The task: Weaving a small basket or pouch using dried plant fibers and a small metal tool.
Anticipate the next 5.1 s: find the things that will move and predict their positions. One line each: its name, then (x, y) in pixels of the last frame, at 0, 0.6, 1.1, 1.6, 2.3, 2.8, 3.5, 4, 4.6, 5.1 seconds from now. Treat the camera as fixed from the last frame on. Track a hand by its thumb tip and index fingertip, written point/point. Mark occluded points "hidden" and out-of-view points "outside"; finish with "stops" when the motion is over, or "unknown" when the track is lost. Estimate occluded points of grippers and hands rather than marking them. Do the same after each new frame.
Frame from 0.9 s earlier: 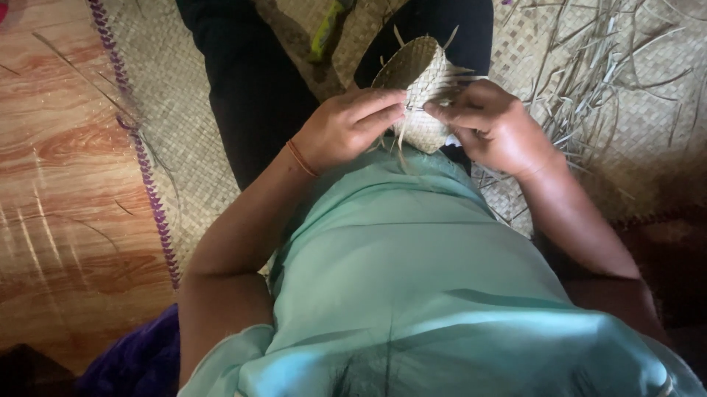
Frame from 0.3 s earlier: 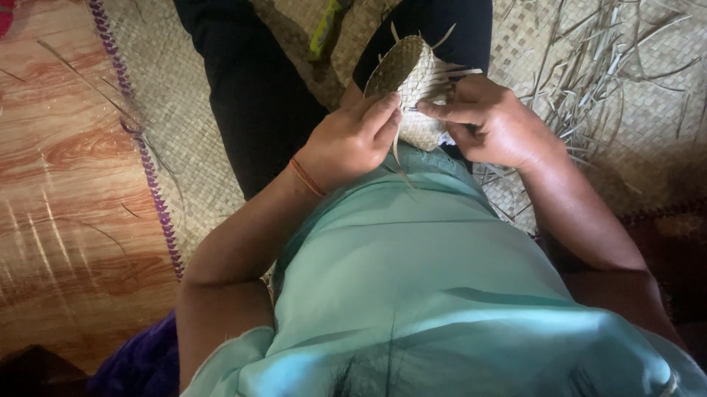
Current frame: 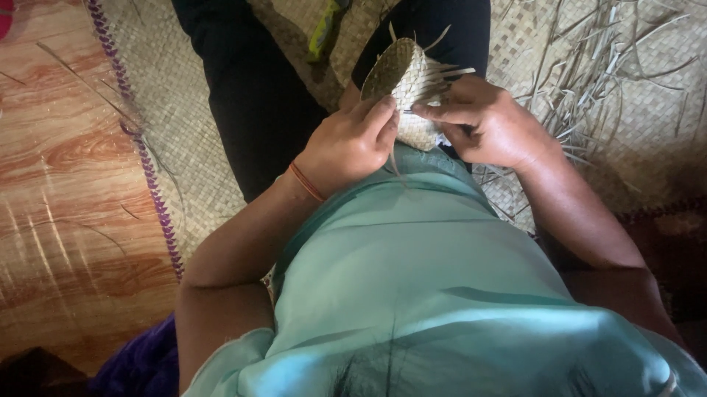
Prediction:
small woven basket: (409, 92) (409, 92) (408, 92) (405, 93) (397, 82) (399, 81) (405, 81) (408, 83) stops
thin metal weaving tool: (435, 115) (453, 114) (459, 113) (448, 112) (431, 121) (439, 117) (442, 109) (462, 99) (459, 95) (471, 97)
left hand: (395, 119)/(393, 100) (395, 116)/(400, 108) (392, 113)/(396, 114) (389, 114)/(391, 86) (395, 111)/(390, 80) (397, 130)/(393, 90) (398, 117)/(402, 106) (398, 119)/(398, 102) (395, 111)/(380, 71) (392, 88)/(397, 61)
right hand: (443, 116)/(419, 114) (448, 121)/(430, 113) (448, 117)/(430, 105) (442, 114)/(429, 105) (399, 111)/(406, 115) (401, 110)/(407, 111) (411, 111)/(413, 108) (431, 107)/(432, 105) (437, 107)/(436, 104) (424, 106)/(425, 106)

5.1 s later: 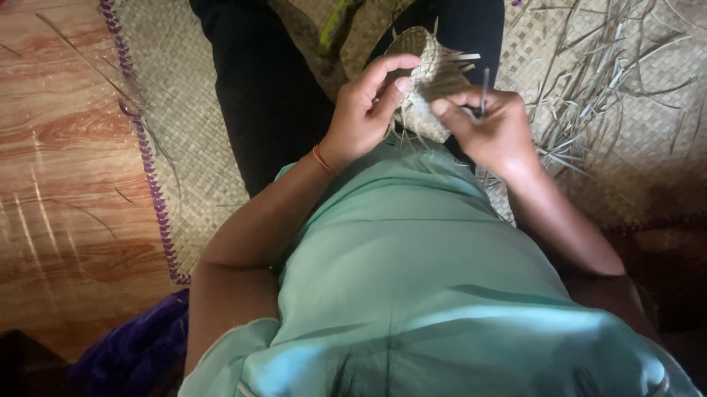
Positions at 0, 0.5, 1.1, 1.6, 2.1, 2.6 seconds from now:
small woven basket: (426, 84) (436, 80) (444, 87) (434, 78) (423, 76) (427, 76)
thin metal weaving tool: (484, 101) (454, 114) (502, 82) (474, 140) (468, 109) (464, 105)
left hand: (408, 86)/(415, 60) (418, 93)/(430, 45) (433, 115)/(444, 70) (412, 80)/(424, 51) (407, 84)/(412, 47) (415, 87)/(413, 36)
right hand: (437, 107)/(438, 107) (437, 128)/(430, 125) (450, 89)/(440, 83) (475, 133)/(460, 125) (474, 110)/(458, 101) (478, 113)/(454, 92)

